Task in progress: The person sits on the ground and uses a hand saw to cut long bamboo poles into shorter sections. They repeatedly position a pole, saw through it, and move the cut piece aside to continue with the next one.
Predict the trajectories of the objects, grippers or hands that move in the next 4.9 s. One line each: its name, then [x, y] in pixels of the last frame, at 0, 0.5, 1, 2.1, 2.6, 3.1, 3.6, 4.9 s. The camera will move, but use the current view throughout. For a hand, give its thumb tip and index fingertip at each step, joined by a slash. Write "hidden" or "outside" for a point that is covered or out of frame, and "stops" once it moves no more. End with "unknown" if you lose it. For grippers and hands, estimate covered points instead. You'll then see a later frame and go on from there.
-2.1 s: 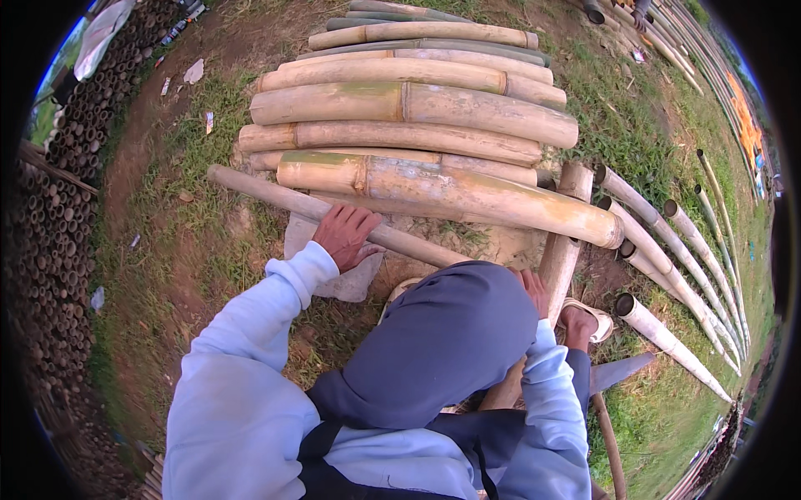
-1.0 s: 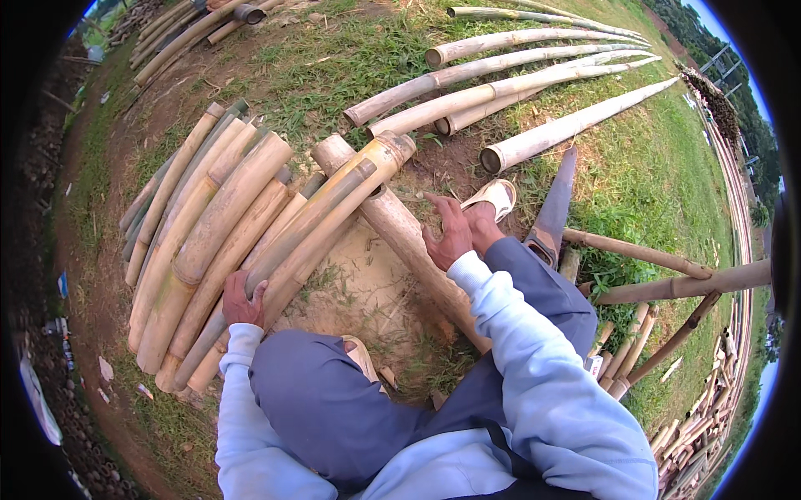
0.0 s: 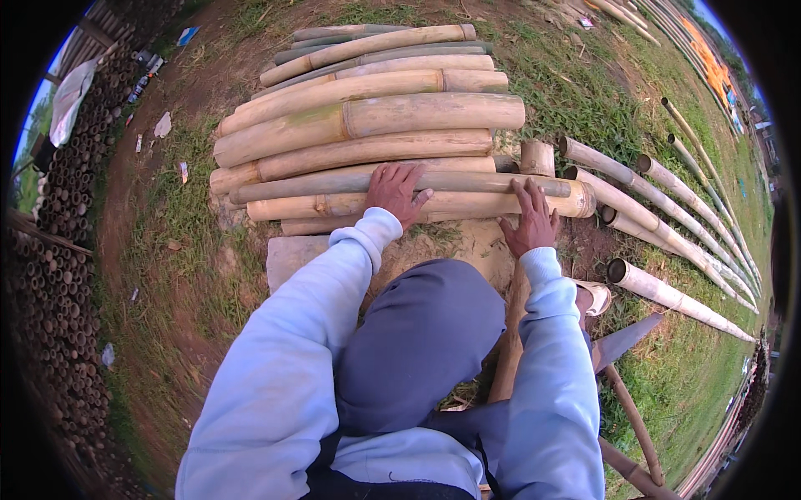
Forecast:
thin bamboo measuring stick: [400, 181] [427, 175] [464, 253] [463, 298] [503, 318] [503, 318] [503, 318] [370, 218]
thick yellowish bamboo section with a green patch: [425, 204] [425, 204] [425, 204] [492, 37] [377, 65] [401, 201] [410, 214] [412, 207]
left hand: [429, 192]/[423, 164] [416, 189]/[408, 164] [422, 265]/[432, 235] [495, 95]/[481, 30] outside/[291, 8] [348, 166]/[344, 183] [360, 224]/[346, 220] [351, 226]/[349, 193]
right hand: [504, 221]/[515, 180] [497, 238]/[521, 205] [504, 277]/[484, 269] [486, 298]/[468, 303] [537, 250]/[539, 245] [552, 241]/[561, 233] [515, 249]/[523, 225] [527, 260]/[519, 228]

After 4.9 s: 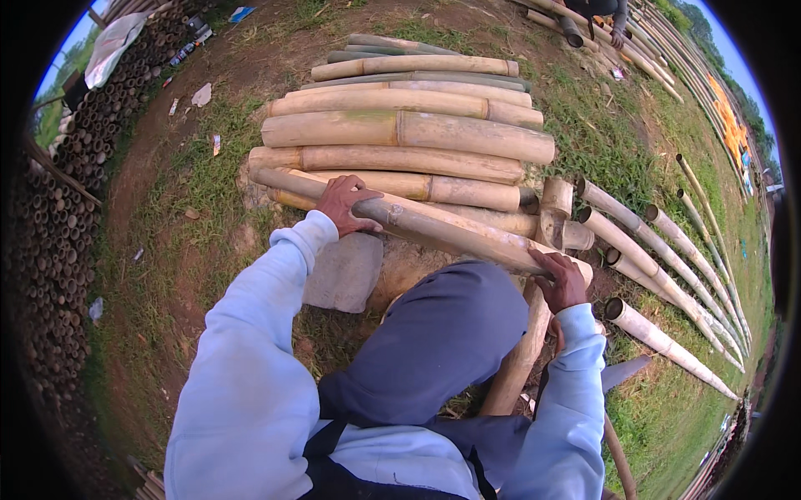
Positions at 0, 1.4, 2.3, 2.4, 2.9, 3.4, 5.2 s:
thin bamboo measuring stick: [407, 219] [495, 243] [424, 221] [423, 222] [418, 219] [424, 217] [438, 220]
thick yellowish bamboo section with a green patch: [432, 221] [483, 227] [437, 225] [442, 229] [441, 228] [442, 226] [449, 236]
hand saw: [616, 374] [616, 374] [614, 374] [619, 380] [684, 389] [599, 325] [555, 341]
left hand: [376, 229]/[379, 197] [445, 250]/[464, 208] [427, 249]/[443, 209] [434, 251]/[450, 211] [439, 252]/[456, 213] [430, 225]/[445, 205] [420, 253]/[443, 210]
right hand: [535, 281]/[530, 250] [554, 342]/[567, 334] [562, 367]/[578, 358] [581, 388]/[599, 381] [621, 451]/[622, 449] [522, 388]/[529, 389] [501, 414]/[508, 407]

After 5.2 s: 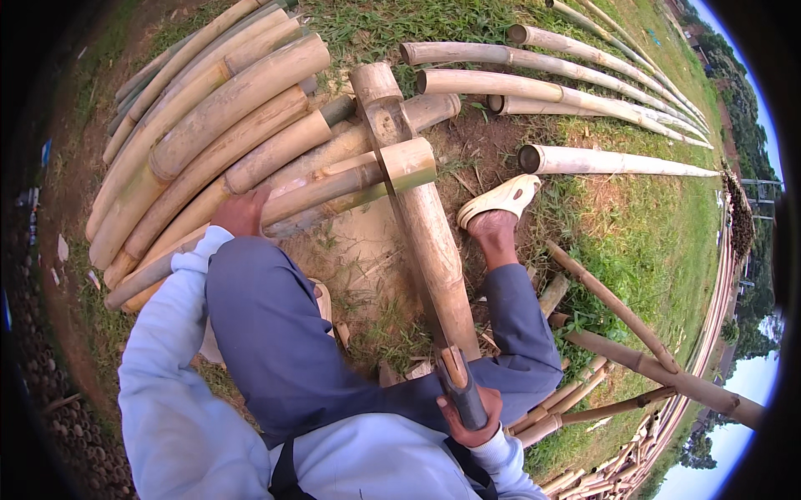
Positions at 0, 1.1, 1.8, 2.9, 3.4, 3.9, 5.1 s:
thin bamboo measuring stick: [244, 217] [155, 334] stops
thick yellowish bamboo section with a green patch: [282, 210] [277, 207] [277, 207] [254, 222] [256, 212] [259, 211] [266, 206]
hand saw: [425, 294] [399, 207] [393, 206] [404, 218] [402, 220] [403, 223] [422, 282]
wide tan bamboo section with a middle joint: [190, 132] [195, 128] [159, 162] stops
left hand: [272, 244]/[265, 186] [284, 90]/[280, 62] [272, 93]/[271, 72] [218, 238]/[212, 217] [358, 204]/[332, 143] [361, 199]/[344, 163] [359, 199]/[343, 160]
right hand: [434, 376]/[438, 365] [416, 318]/[421, 305] [415, 317]/[422, 310] [418, 305]/[423, 290] [410, 303]/[417, 296] [422, 330]/[426, 319] [437, 383]/[441, 365]

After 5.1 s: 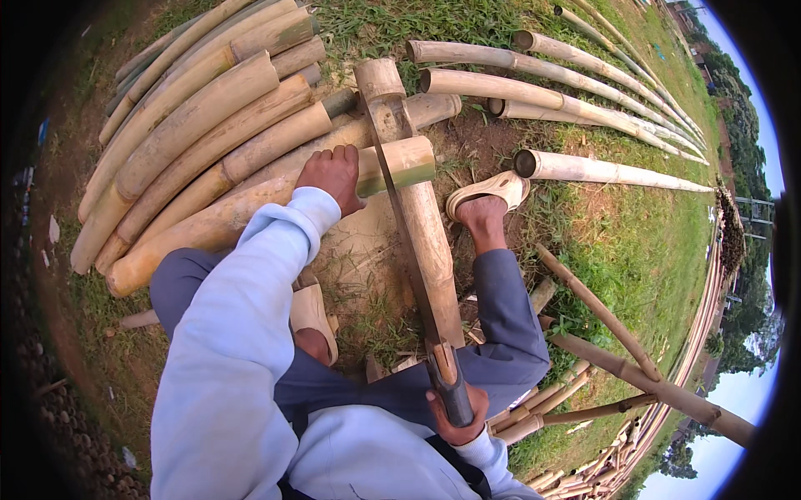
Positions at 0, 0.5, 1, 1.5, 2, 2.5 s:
hand saw: [417, 285] [412, 266] [401, 239] [403, 223] [394, 212] [394, 199]
right hand: [425, 383]/[431, 366] [420, 370]/[425, 353] [416, 343]/[420, 328] [414, 326]/[418, 311] [410, 319]/[417, 310] [409, 301]/[415, 294]

